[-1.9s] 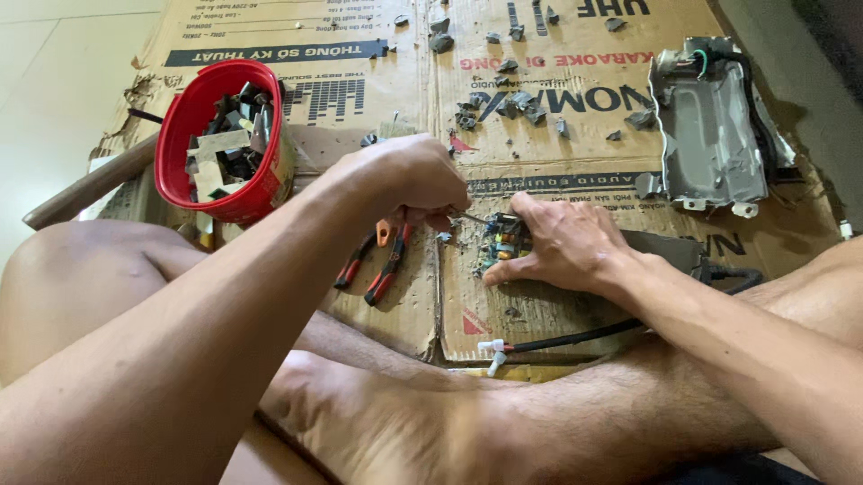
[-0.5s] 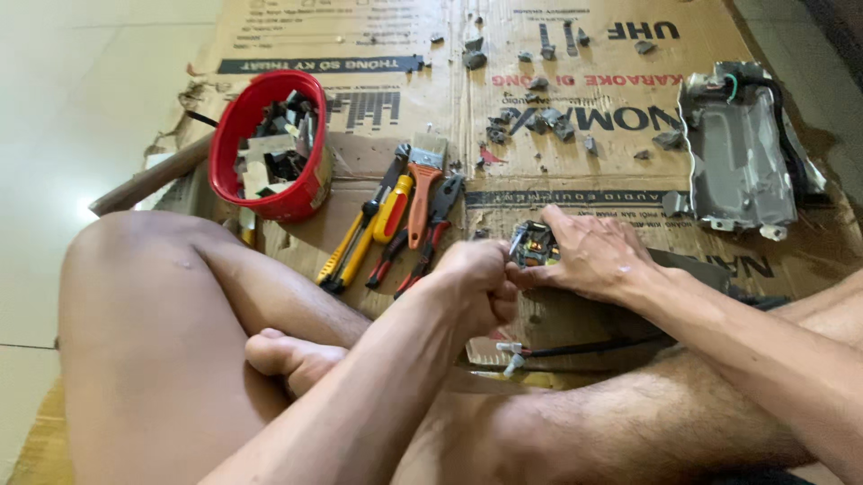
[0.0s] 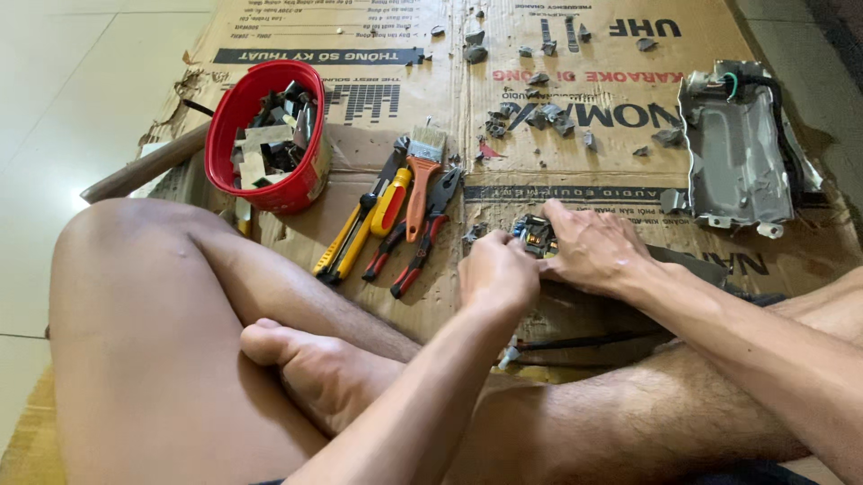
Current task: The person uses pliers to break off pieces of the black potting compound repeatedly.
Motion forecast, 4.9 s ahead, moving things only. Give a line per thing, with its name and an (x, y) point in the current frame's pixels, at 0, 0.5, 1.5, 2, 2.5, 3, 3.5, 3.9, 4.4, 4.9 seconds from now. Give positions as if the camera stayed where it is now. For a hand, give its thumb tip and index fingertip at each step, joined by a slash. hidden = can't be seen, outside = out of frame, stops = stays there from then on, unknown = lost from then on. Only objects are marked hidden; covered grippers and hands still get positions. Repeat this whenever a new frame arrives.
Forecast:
small orange-handled screwdriver: (514, 242) hidden hidden hidden (510, 241) hidden hidden hidden (460, 232) (435, 208)
left hand: (519, 245)/(525, 250) (528, 264)/(513, 257) (542, 227)/(526, 245) (519, 250)/(526, 255) (504, 234)/(512, 246) (525, 255)/(521, 235) (505, 241)/(504, 246) (496, 221)/(491, 237) (464, 233)/(465, 231) (432, 216)/(436, 211)
right hand: (539, 255)/(548, 226) (525, 263)/(548, 220) (525, 263)/(549, 235) (530, 257)/(555, 221) (517, 259)/(554, 220) (528, 269)/(548, 220) (507, 276)/(550, 225) (506, 273)/(547, 225) (502, 287)/(540, 237) (508, 234)/(536, 236)

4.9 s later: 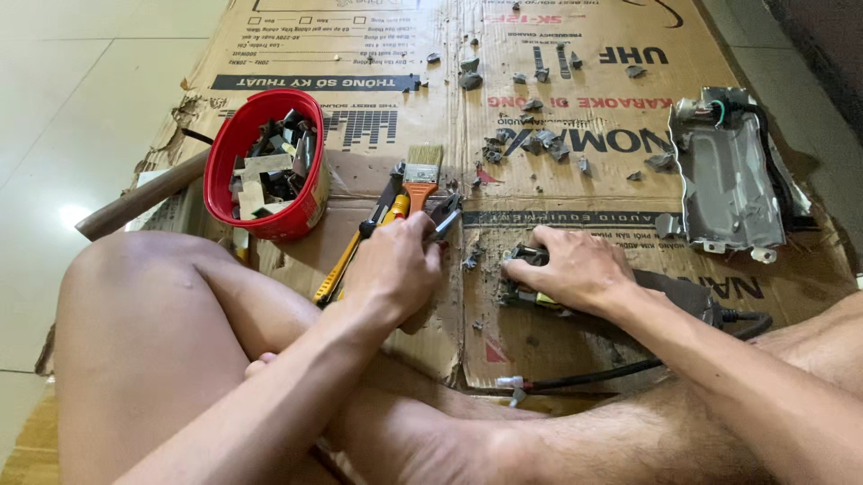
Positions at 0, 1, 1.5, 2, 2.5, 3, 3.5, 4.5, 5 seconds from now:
small orange-handled screwdriver: (434, 236) (472, 270) (483, 281) (475, 281) (476, 278) (479, 279) (487, 278) (504, 277) (505, 264)
left hand: (431, 245)/(434, 238) (470, 271)/(479, 269) (480, 277)/(492, 280) (468, 278)/(480, 280) (469, 276)/(481, 278) (470, 277)/(483, 276) (497, 292)/(504, 298) (516, 309)/(502, 297) (486, 263)/(504, 272)
right hand: (507, 262)/(534, 261) (509, 248)/(529, 254) (507, 281)/(535, 259) (508, 324)/(532, 257) (508, 323)/(532, 256) (508, 321)/(532, 257) (514, 322)/(536, 260) (525, 295)/(533, 257) (507, 303)/(543, 246)

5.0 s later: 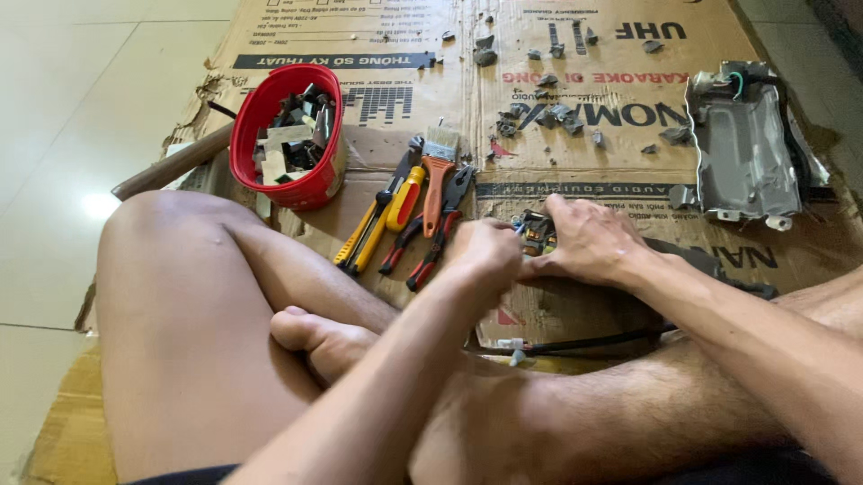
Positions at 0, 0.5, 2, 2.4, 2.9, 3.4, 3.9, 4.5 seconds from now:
small orange-handled screwdriver: (514, 236) hidden (472, 259) (474, 266) (473, 263) (470, 263) (487, 258) (481, 257)
potted circuit board with cable: (616, 253) (602, 255) (600, 261) stops
left hand: (495, 235)/(513, 244) (473, 233)/(476, 245) (463, 261)/(473, 261) (467, 261)/(477, 263) (466, 257)/(476, 256) (465, 258)/(475, 254) (488, 271)/(500, 267) (474, 260)/(478, 268)
right hand: (516, 273)/(551, 220) (511, 279)/(544, 221) (509, 309)/(519, 228) (506, 310)/(525, 237) (515, 313)/(526, 237) stops

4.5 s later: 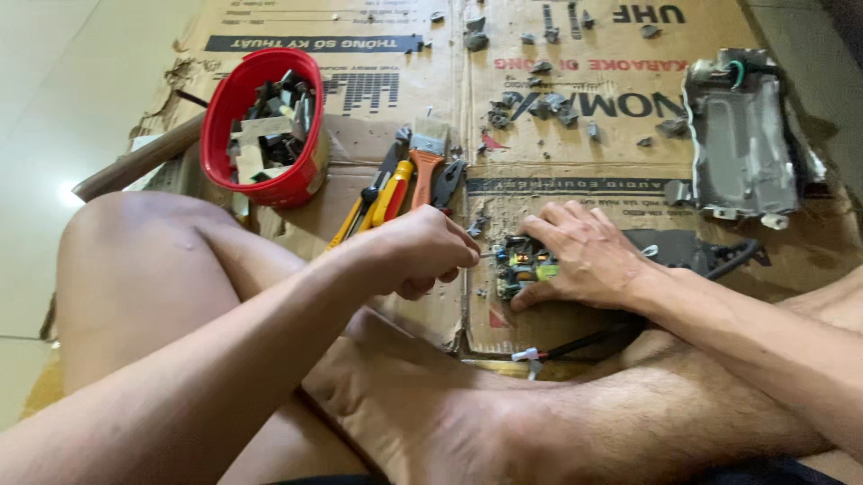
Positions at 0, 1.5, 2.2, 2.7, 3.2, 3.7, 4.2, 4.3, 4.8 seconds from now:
small orange-handled screwdriver: (476, 256) (511, 236) (512, 232) (498, 177) (478, 222) (480, 265) stops
red and black pliers: (444, 191) (444, 191) (444, 191) (444, 191) (444, 191) (444, 191) (444, 191) (440, 191) (429, 223)
orange-handled paintbrush: (426, 166) (426, 166) (426, 166) (426, 166) (426, 166) (427, 163) (350, 147) (360, 150) (360, 150)
potted circuit board with cable: (599, 261) (615, 248) (619, 252) (613, 260) (612, 253) stops
yellow utility knife: (356, 217) (356, 217) (356, 217) (356, 217) (356, 217) (356, 217) (356, 217) (356, 217) (334, 224)
left hand: (470, 262)/(473, 270) (506, 255)/(504, 234) (505, 258)/(515, 253) (505, 175)/(508, 173) (476, 242)/(471, 238) (415, 210)/(399, 187) (436, 198)/(422, 182) (444, 246)/(417, 195) (416, 225)/(410, 212)
right hand: (509, 310)/(519, 233) (526, 259)/(545, 205) (526, 255)/(550, 202) (516, 285)/(544, 227) (494, 252)/(516, 215) (505, 226)/(512, 224) (510, 228)/(511, 220) (505, 223)/(509, 219) (532, 277)/(553, 211)

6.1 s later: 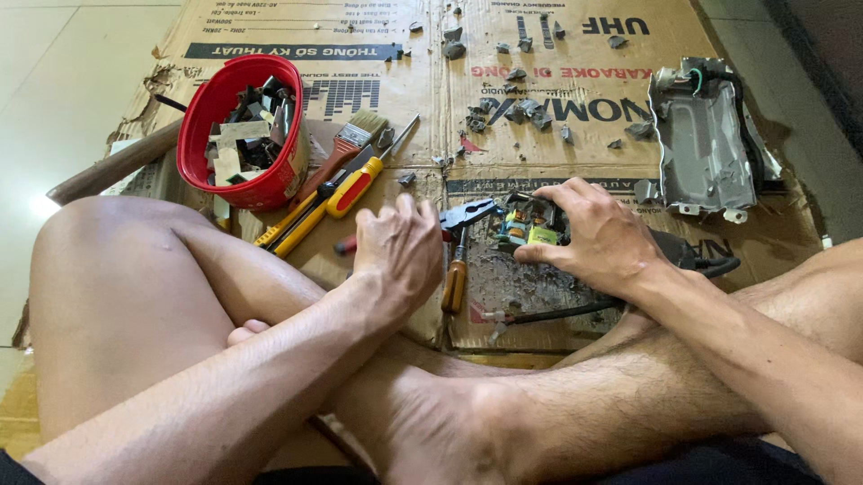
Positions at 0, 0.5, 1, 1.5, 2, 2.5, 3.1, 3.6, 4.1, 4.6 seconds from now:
red and black pliers: (421, 229) (428, 230) (420, 227) (421, 239) (437, 234) (445, 235) (402, 185) (387, 200) stops
left hand: (422, 240)/(412, 224) (420, 236)/(414, 214) (410, 231)/(408, 211) (421, 244)/(411, 235) (473, 254)/(449, 261) (447, 266)/(435, 277) (396, 185)/(370, 168) (468, 241)/(467, 240) (463, 204)/(459, 219) (278, 127)/(265, 126)
right hand: (515, 252)/(538, 195) (506, 255)/(533, 201) (503, 255)/(534, 200) (504, 264)/(526, 206) (503, 258)/(525, 201) (507, 222)/(504, 205) (519, 212)/(505, 207) (478, 234)/(471, 238) (466, 224)/(478, 210) (484, 236)/(480, 217)

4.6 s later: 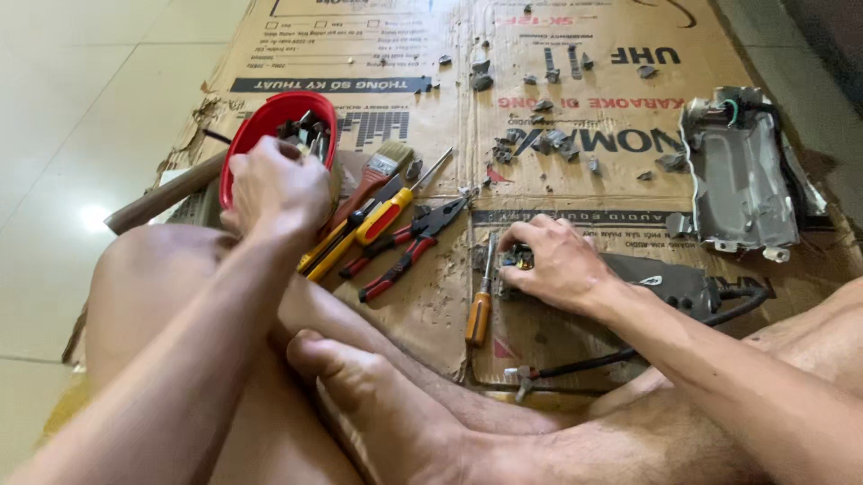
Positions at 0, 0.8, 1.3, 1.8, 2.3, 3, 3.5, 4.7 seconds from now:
red and black pliers: (411, 238) (411, 238) (411, 238) (411, 238) (413, 237) (402, 251) (411, 251) (432, 246)
left hand: (308, 164)/(296, 162) (443, 283)/(431, 294) (443, 291)/(432, 302) (504, 306)/(463, 293) (419, 259)/(399, 227) (399, 239)/(399, 235) (414, 255)/(416, 235) (423, 264)/(435, 234)
right hand: (506, 269)/(502, 248) (499, 272)/(509, 271) (499, 292)/(510, 276) (504, 289)/(507, 260) (513, 263)/(510, 243) (497, 261)/(514, 232) (537, 312)/(536, 241) (520, 320)/(534, 244)

